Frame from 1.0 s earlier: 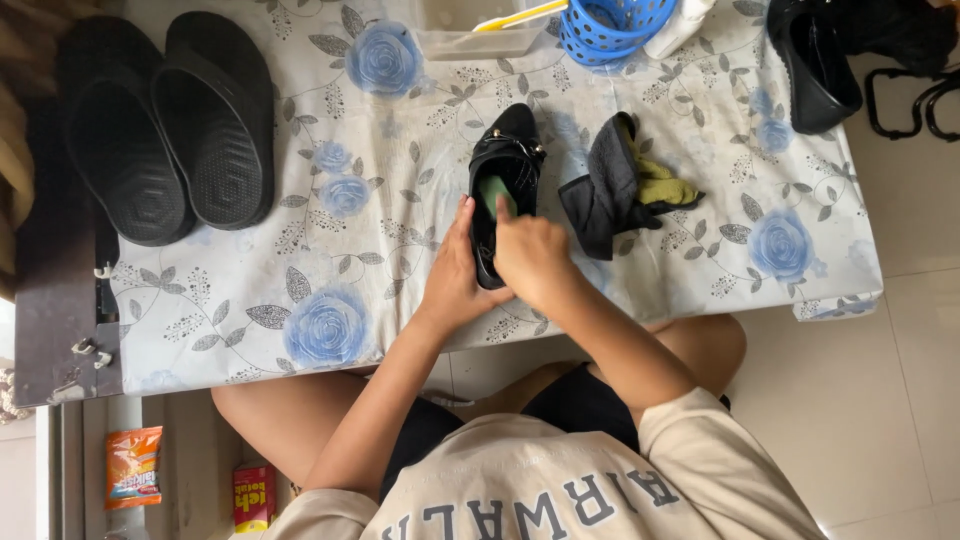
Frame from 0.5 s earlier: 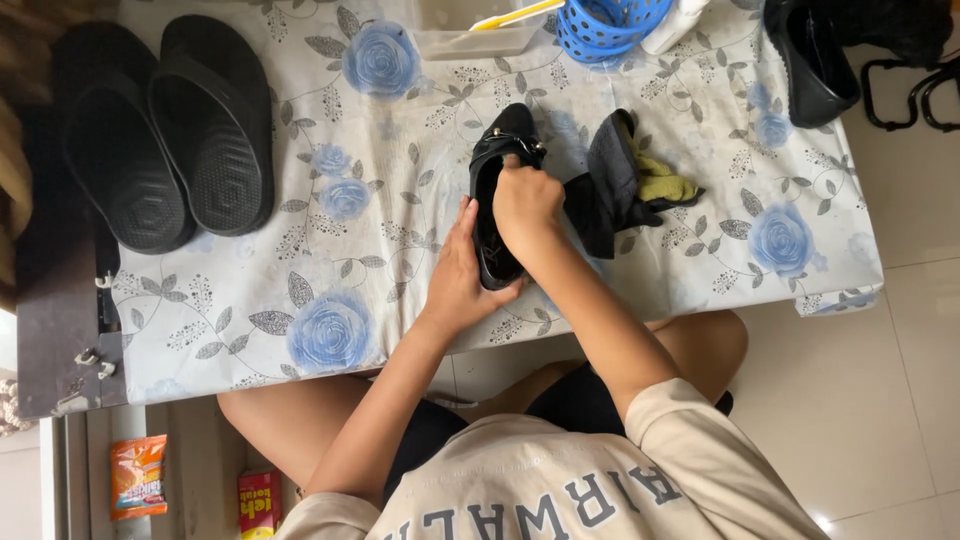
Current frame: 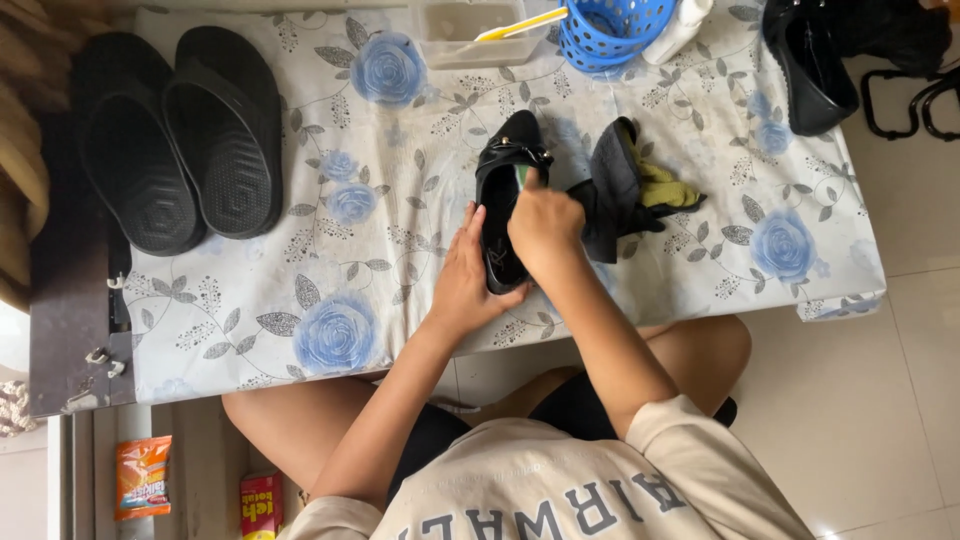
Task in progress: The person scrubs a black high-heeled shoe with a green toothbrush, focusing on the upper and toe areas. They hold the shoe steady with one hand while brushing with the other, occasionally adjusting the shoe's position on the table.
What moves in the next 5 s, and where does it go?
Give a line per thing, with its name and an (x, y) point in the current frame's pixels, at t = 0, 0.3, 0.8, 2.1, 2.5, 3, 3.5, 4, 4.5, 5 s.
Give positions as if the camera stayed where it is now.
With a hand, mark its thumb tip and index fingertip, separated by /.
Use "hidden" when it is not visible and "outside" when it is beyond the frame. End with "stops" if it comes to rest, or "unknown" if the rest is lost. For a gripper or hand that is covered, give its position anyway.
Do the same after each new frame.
green brush with white bristles: (523, 180) (521, 176) (516, 168) (522, 210) (535, 203) (531, 218) (525, 192) (529, 215) (533, 230) (533, 205)
right hand: (532, 209)/(539, 173) (523, 184)/(527, 170) (531, 183)/(518, 164) (502, 256)/(506, 226) (512, 206)/(533, 169) (511, 259)/(527, 225) (503, 192)/(539, 168) (508, 206)/(543, 191) (505, 251)/(532, 233) (512, 197)/(544, 188)

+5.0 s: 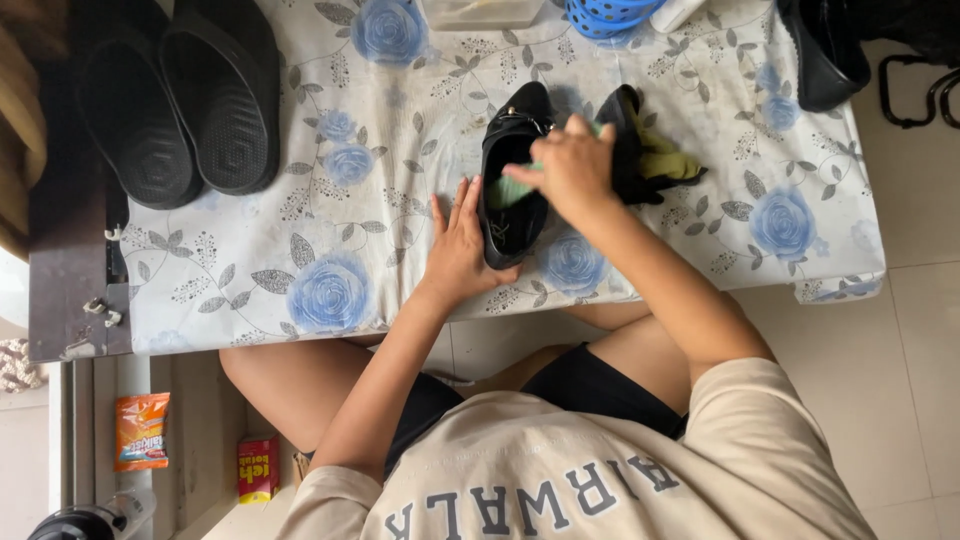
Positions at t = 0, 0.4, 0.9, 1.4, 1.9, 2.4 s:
black high-heeled shoe with buckle: (516, 175) (519, 177) (479, 178) (487, 186) (505, 188) (505, 188)
green brush with white bristles: (528, 179) (613, 167) (632, 223) (595, 224) (574, 127) hidden
left hand: (517, 271)/(477, 181) (522, 268)/(481, 179) (430, 230)/(455, 196) (508, 270)/(431, 193) (504, 283)/(465, 216) (516, 287)/(479, 243)
right hand: (508, 170)/(540, 162) (649, 137)/(621, 157) (636, 240)/(634, 232) (600, 251)/(597, 243) (590, 160)/(582, 137) (586, 128)/(646, 95)

